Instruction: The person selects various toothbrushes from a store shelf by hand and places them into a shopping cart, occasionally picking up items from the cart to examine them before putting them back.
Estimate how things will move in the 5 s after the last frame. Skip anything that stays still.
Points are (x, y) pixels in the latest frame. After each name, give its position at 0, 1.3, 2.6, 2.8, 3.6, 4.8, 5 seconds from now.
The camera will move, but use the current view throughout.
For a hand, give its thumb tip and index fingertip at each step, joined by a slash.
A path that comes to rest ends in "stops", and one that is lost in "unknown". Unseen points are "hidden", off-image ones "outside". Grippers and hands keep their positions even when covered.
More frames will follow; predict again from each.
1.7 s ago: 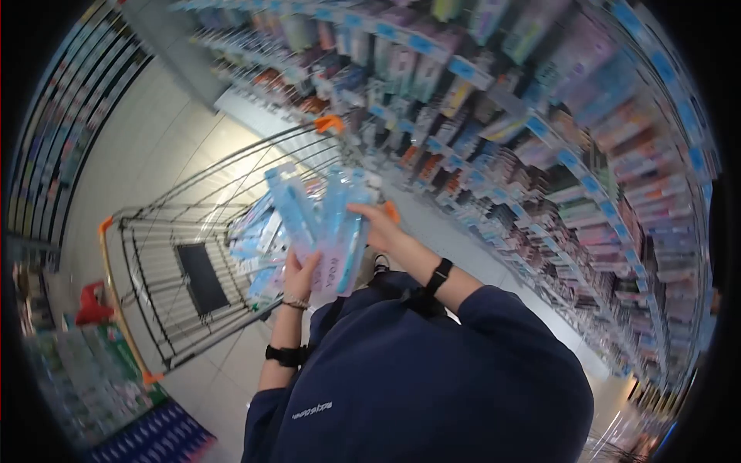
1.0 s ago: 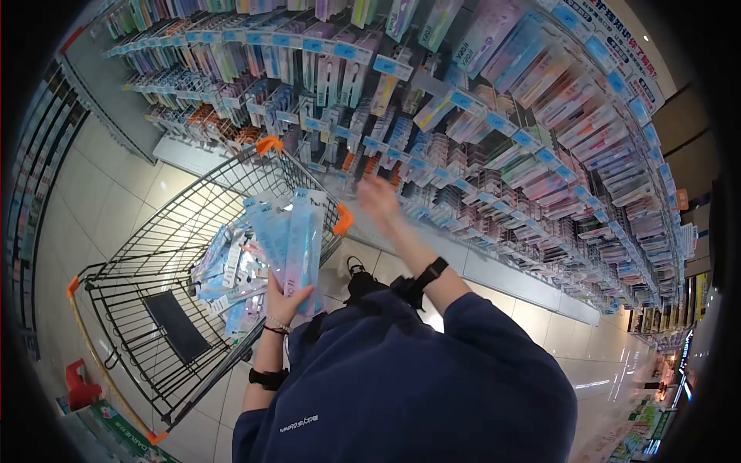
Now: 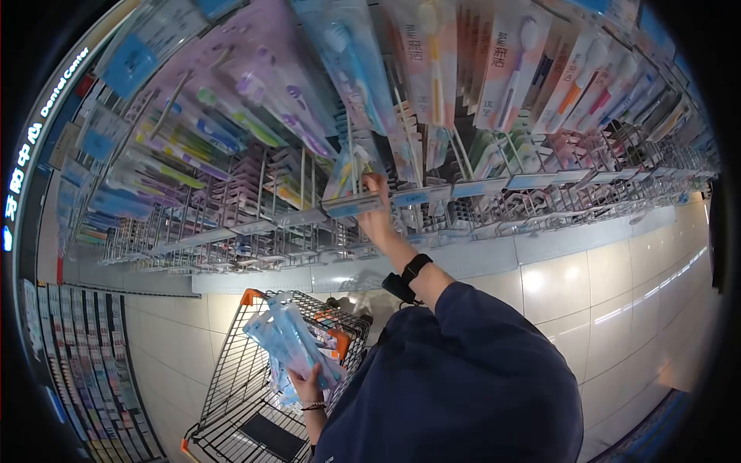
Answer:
bunch of light blue toothbrush packs: (289, 340) (304, 331) (307, 339) (302, 351) (299, 374) (294, 390) (299, 386)
bunch of yellow and purple toothbrush packs: (352, 174) (352, 164) (355, 163) (361, 170) (363, 172) (306, 324) (306, 324)
left hand: (318, 365)/(290, 355) (339, 354)/(307, 343) (332, 371)/(303, 360) (324, 384)/(296, 373) (316, 412)/(289, 404) (308, 428)/(285, 423) (316, 428)/(289, 419)
right hand: (359, 190)/(367, 176) (345, 175)/(369, 147) (350, 166)/(365, 142) (343, 169)/(370, 144) (340, 185)/(343, 179) (290, 387)/(294, 366) (294, 424)/(289, 398)

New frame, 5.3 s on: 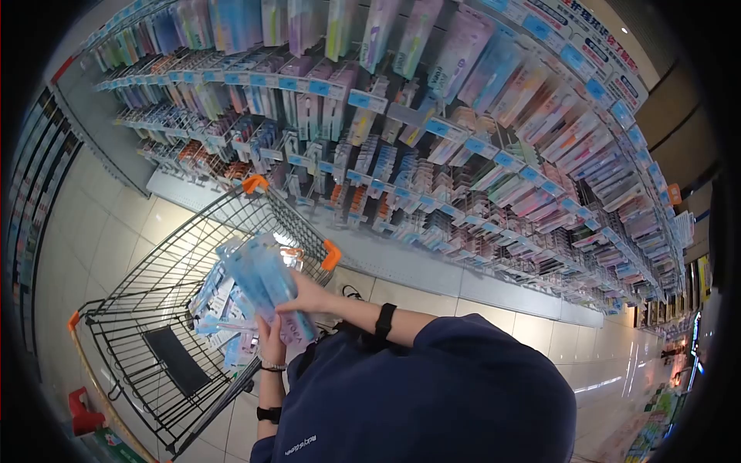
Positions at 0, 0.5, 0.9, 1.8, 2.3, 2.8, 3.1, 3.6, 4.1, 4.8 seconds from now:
bunch of light blue toothbrush packs: (266, 285) (281, 282) (262, 290) (242, 283) (289, 309) stops
left hand: (279, 318)/(263, 302) (271, 310)/(257, 293) (268, 316)/(244, 302) (249, 311)/(225, 297) (266, 333)/(261, 330) (278, 335)/(272, 335) (288, 336)/(278, 337) (310, 329)/(295, 327) (332, 322)/(322, 336) (334, 325)/(328, 337)
right hand: (279, 310)/(278, 267) (290, 290)/(282, 264) (278, 288)/(276, 264) (260, 267)/(256, 261) (292, 291)/(290, 289) (458, 441)/outside (471, 363)/(466, 381) (422, 235)/(421, 226) (416, 209)/(418, 207) (384, 212)/(386, 206)

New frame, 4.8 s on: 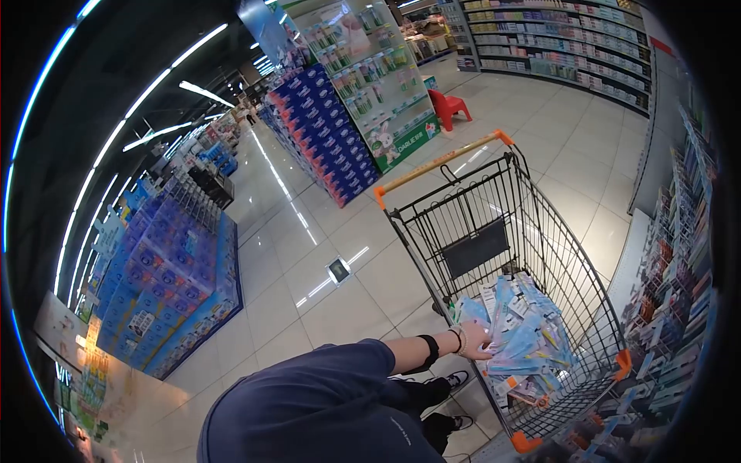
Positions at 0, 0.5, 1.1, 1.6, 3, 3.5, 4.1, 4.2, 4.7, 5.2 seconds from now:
bunch of clear pastel toothbrush packs: hidden hidden outside (566, 457) (494, 383) stops
left hand: (488, 357)/(480, 348) (486, 356)/(480, 347) (484, 357)/(480, 347) (475, 373)/(477, 356) (475, 361)/(476, 357) (482, 347)/(477, 345) (481, 343)/(474, 341) (480, 343)/(475, 342) (484, 347)/(478, 345) (481, 351)/(478, 347)
right hand: (550, 461)/outside (551, 457)/(557, 462) outside (533, 448)/outside outside outside outside outside outside outside

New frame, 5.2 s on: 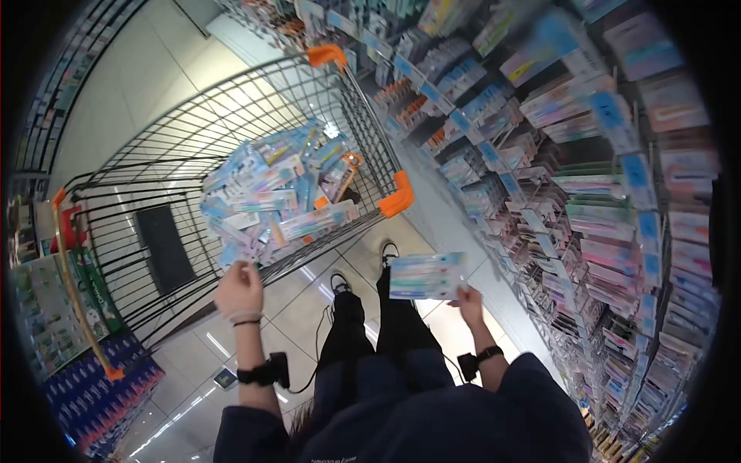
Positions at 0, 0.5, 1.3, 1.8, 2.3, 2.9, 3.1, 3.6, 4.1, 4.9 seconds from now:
wide toothbrush multipack: (426, 277) (355, 167) (225, 229) stops
bunch of green toothbrush packs: hidden hidden (594, 203) (594, 203) (594, 203) (583, 193) (576, 186) (573, 180) (573, 175) (566, 164)
wire shopping cart with orange corners: (226, 208) (226, 208) (219, 184) (219, 180) (219, 187) (223, 189) (218, 193) stops
left hand: (251, 265)/(248, 268) (263, 280)/(257, 279) (289, 297)/(269, 275) (287, 293)/(267, 268) (262, 265)/(259, 263) (318, 256)/(300, 256) (324, 243)/(306, 245) (307, 231)/(297, 237) (313, 236)/(303, 242) (321, 243)/(311, 246)
right hand: (457, 289)/(454, 288) (423, 287)/(405, 277) (444, 357)/(448, 346) (503, 300)/(524, 281) (602, 236)/(623, 246) (604, 245)/(607, 248) (596, 246)/(601, 250) (598, 237)/(610, 238) (604, 232)/(617, 232) (602, 226)/(616, 215)

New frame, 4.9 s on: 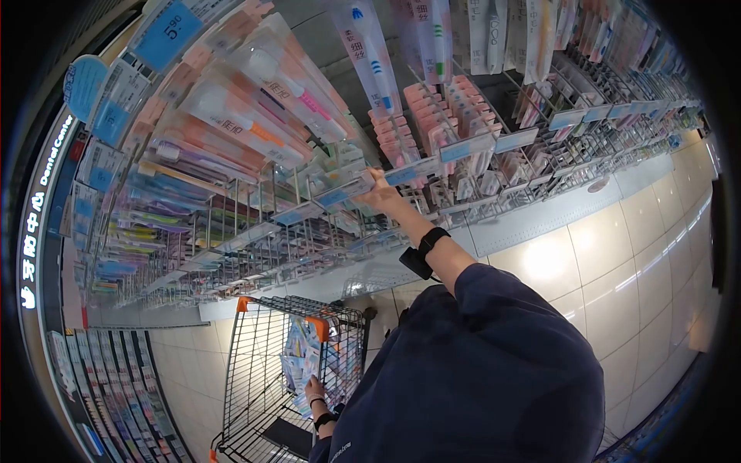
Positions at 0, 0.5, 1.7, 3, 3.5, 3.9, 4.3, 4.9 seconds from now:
bunch of green toothbrush packs: (342, 179) (357, 173) (315, 279) (309, 371) stops
bunch of pink toothbrush packs: (206, 160) (206, 160) (206, 160) (214, 135) (205, 156) (191, 173) (206, 155) (215, 147)
left hand: (311, 373)/(317, 376) (311, 374)/(318, 379) (333, 329)/(309, 314) (320, 364)/(323, 361) stops
right hand: (351, 199)/(358, 165) (354, 186)/(357, 170) (296, 342)/(268, 294) (218, 164)/(221, 153) (199, 192)/(202, 173) (186, 223)/(173, 192) (182, 194)/(203, 131) (181, 179)/(182, 147)

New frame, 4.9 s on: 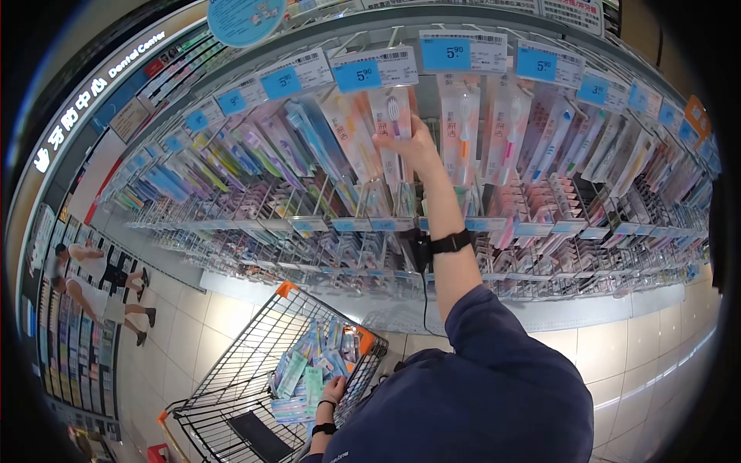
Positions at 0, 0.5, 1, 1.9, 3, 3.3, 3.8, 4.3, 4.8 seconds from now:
bunch of pink toothbrush packs: (395, 133) (399, 151) (397, 170) (303, 313) (308, 400) (332, 419) stops
wire shopping cart with orange corners: (276, 394) (276, 394) (276, 394) (276, 394) (279, 401) (286, 406) (300, 411) (363, 364) (318, 419)
left hand: (344, 377)/(343, 377) (346, 375)/(337, 368) (349, 349)/(328, 319) (311, 360)/(310, 345) (320, 414)/(309, 398) (355, 434)/(346, 421) (370, 448)/(364, 446) (383, 448)/(373, 449) outside
right hand: (378, 139)/(386, 114) (381, 149)/(383, 131) (369, 189)/(378, 160) (281, 347)/(279, 320) (347, 401)/(351, 396) (369, 416)/(363, 408) (426, 430)/(414, 420) (429, 440)/(426, 432) (502, 386)/(500, 369)

